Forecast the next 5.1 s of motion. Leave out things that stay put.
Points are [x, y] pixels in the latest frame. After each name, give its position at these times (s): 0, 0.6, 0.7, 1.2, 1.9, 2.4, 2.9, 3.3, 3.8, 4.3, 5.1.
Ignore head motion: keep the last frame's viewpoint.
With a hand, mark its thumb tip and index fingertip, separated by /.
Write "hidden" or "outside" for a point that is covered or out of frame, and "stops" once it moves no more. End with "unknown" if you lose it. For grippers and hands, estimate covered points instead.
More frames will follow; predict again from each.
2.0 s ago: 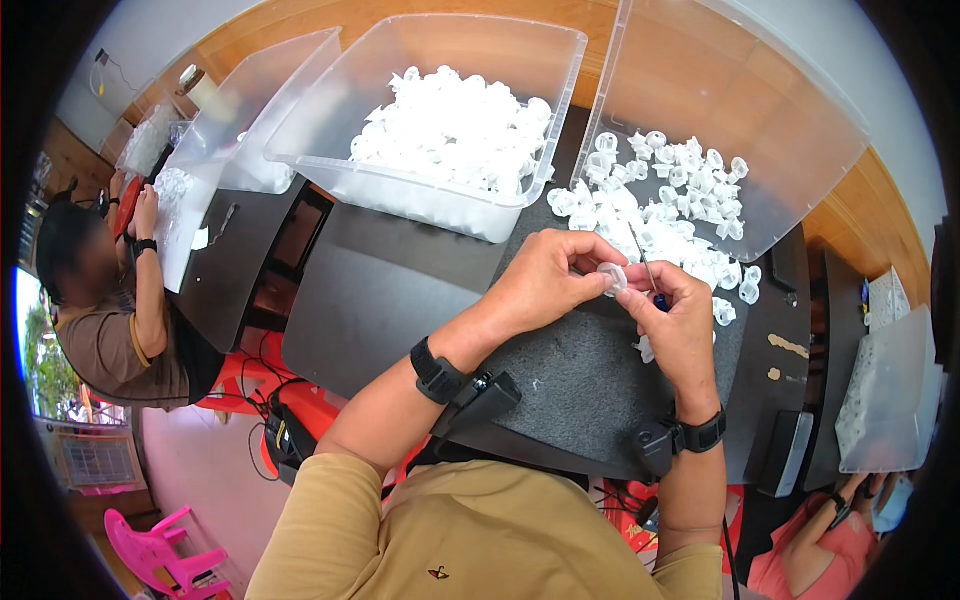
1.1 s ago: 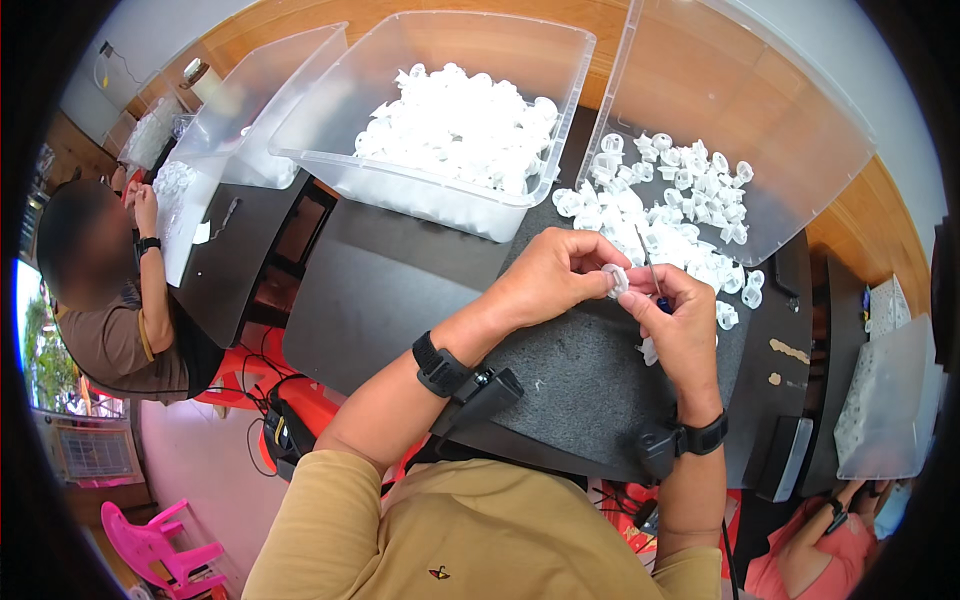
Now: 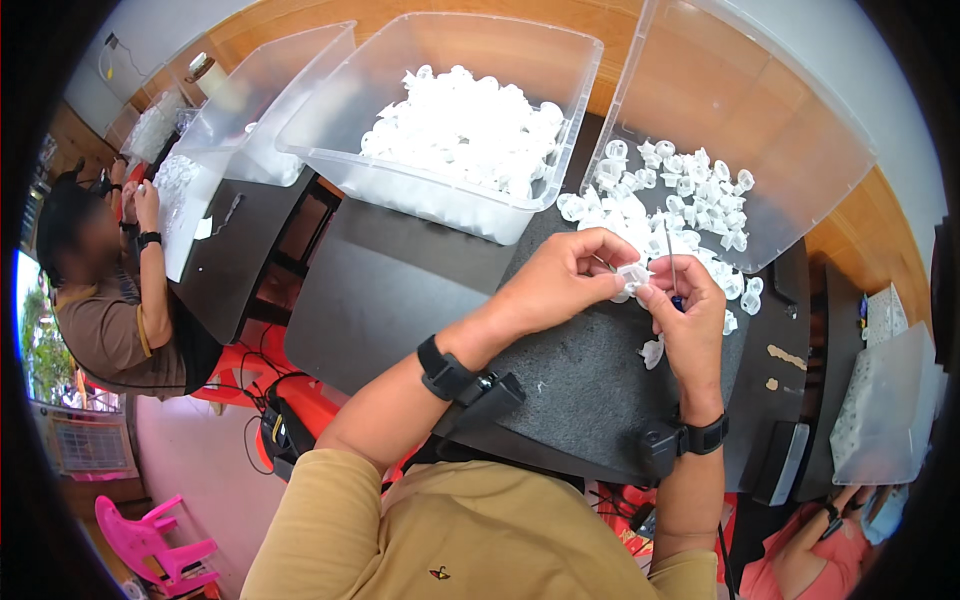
thin metal tool with blue handle: [675, 286] [647, 277] [645, 272] [637, 271] [623, 265] [621, 264] [622, 272] [632, 266] [623, 269] [676, 277] [643, 272]
small translucent white plastic part: [631, 279] [607, 247] [606, 248] [607, 247] [606, 250] [606, 253] [609, 264] [611, 254] [609, 260] [614, 270] [612, 255]
left hand: [620, 281]/[629, 256] [602, 256]/[612, 235] [599, 254]/[610, 234] [598, 253]/[607, 232] [596, 256]/[605, 234] [598, 263]/[606, 238] [603, 276]/[611, 252] [602, 263]/[609, 237] [605, 273]/[612, 246] [607, 270]/[617, 252] [604, 269]/[613, 238]
right hand: [640, 288]/[648, 271] [657, 281]/[650, 268] [652, 287]/[641, 265] [649, 291]/[635, 257] [646, 294]/[629, 256] [643, 298]/[627, 262] [652, 302]/[633, 275] [653, 298]/[638, 268] [646, 301]/[633, 271] [657, 300]/[657, 273] [655, 286]/[645, 268]

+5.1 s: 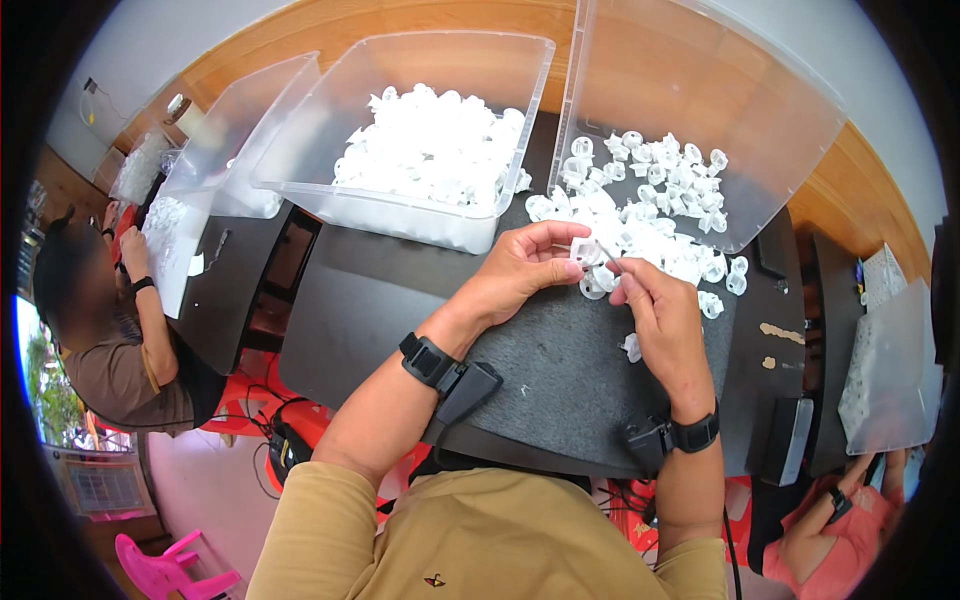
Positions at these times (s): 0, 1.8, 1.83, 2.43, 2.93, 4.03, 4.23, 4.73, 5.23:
thin metal tool with blue handle: [617, 265] [597, 272] [597, 272] [603, 279] [644, 274] [683, 253] [713, 246] [719, 243] [645, 272]
small translucent white plastic part: [585, 252] [584, 255] [584, 255] [591, 257] [602, 271] [628, 253] [420, 57] hidden hidden
small translucent white plastic part: [631, 348] [631, 348] [631, 348] [631, 348] [631, 348] [631, 348] [631, 348] [632, 346] [599, 271]
left hand: [578, 267]/[586, 235] [578, 271]/[583, 237] [578, 272]/[584, 238] [579, 273]/[588, 239] [595, 276]/[609, 250] [603, 261]/[615, 220] [423, 76]/[407, 23] [635, 352]/[638, 334] [593, 269]/[594, 247]
right hand: [630, 278]/[619, 262] [620, 297]/[608, 273] [619, 297]/[607, 272] [619, 297]/[614, 287] [617, 284]/[618, 259] [672, 259]/[650, 253] [694, 243]/[676, 230] [697, 240]/[687, 224] [620, 292]/[615, 265]

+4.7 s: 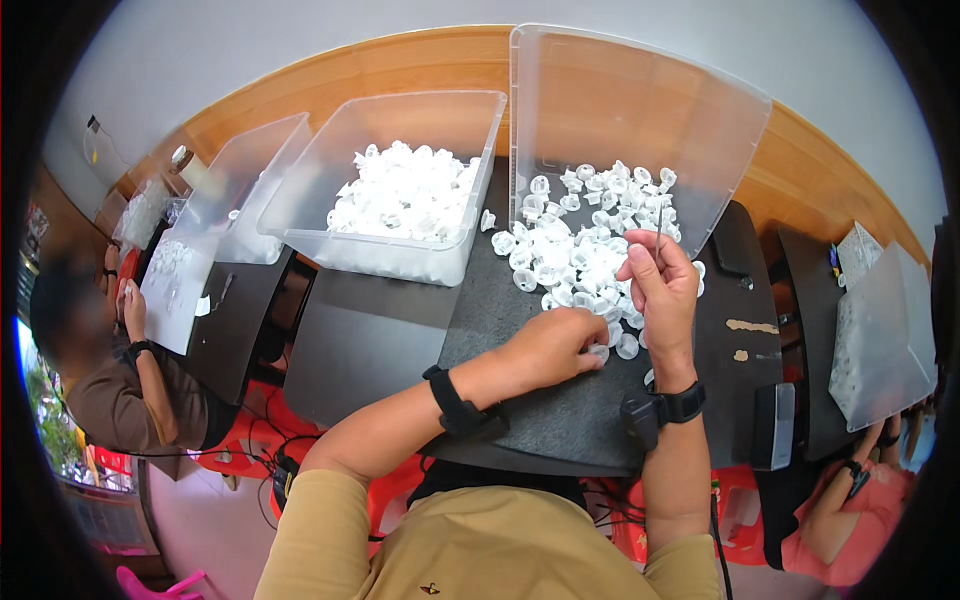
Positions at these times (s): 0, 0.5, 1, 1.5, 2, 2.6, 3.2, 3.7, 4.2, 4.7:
thin metal tool with blue handle: [657, 247] [594, 283] [598, 284] [608, 274] [592, 291] [572, 300] [577, 296] [579, 298] [578, 300] [587, 294]
small translucent white plastic part: [597, 354] [555, 289] [559, 292] [568, 282] [556, 298] [548, 306] [548, 304] [548, 301] [545, 302] [552, 290]
left hand: [600, 359]/[601, 343] [550, 287]/[550, 269] [548, 290]/[553, 269] [557, 297]/[558, 273] [550, 297]/[557, 282] [546, 304]/[550, 294] [542, 300]/[549, 289] [540, 297]/[546, 286] [542, 295]/[546, 287] [543, 287]/[548, 270]
right hand: [635, 248]/[626, 236] [573, 303]/[567, 282] [570, 305]/[574, 291] [574, 286]/[577, 270] [571, 308]/[573, 292] [558, 311]/[562, 295] [555, 311]/[562, 296] [557, 312]/[562, 295] [555, 318]/[559, 298] [553, 310]/[561, 293]

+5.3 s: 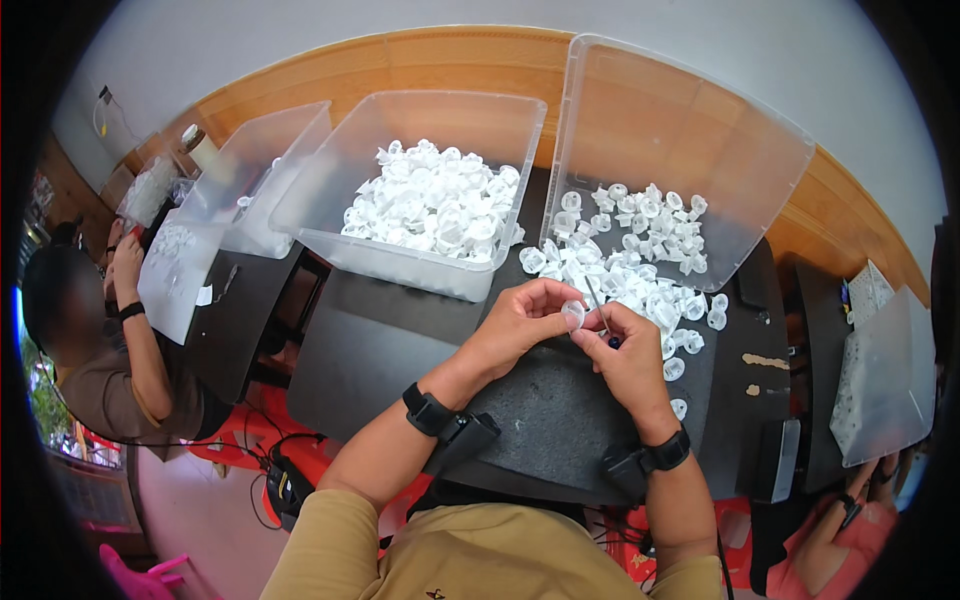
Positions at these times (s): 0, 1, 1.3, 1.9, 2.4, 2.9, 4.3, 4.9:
thin metal tool with blue handle: [606, 325] [606, 326] [607, 325] [606, 328] [602, 331] [629, 316] [580, 312] [573, 312]
right hand: [577, 335]/[584, 329] [573, 336]/[582, 316] [574, 334]/[584, 316] [578, 338]/[587, 315] [578, 338]/[584, 312] [586, 333]/[595, 315] [599, 329]/[583, 301] [602, 337]/[583, 315]

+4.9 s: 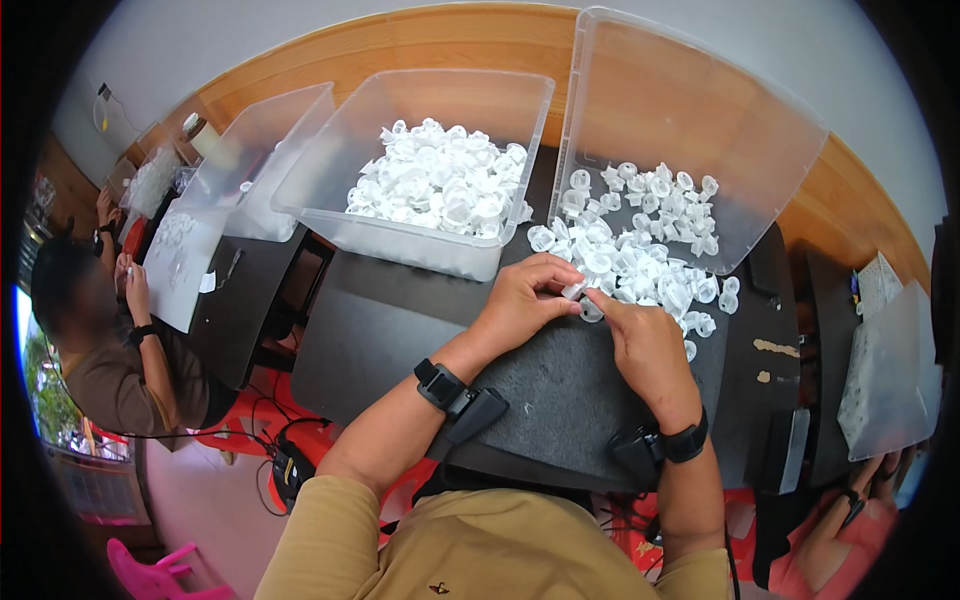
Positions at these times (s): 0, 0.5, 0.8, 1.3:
thin metal tool with blue handle: [583, 292] [643, 284] [624, 298] [635, 287]
small translucent white plastic part: [573, 291] [577, 283] [590, 302] [598, 289]
right hand: [613, 318]/[593, 295] [625, 308]/[613, 277] [601, 309]/[603, 295] [612, 291]/[610, 287]

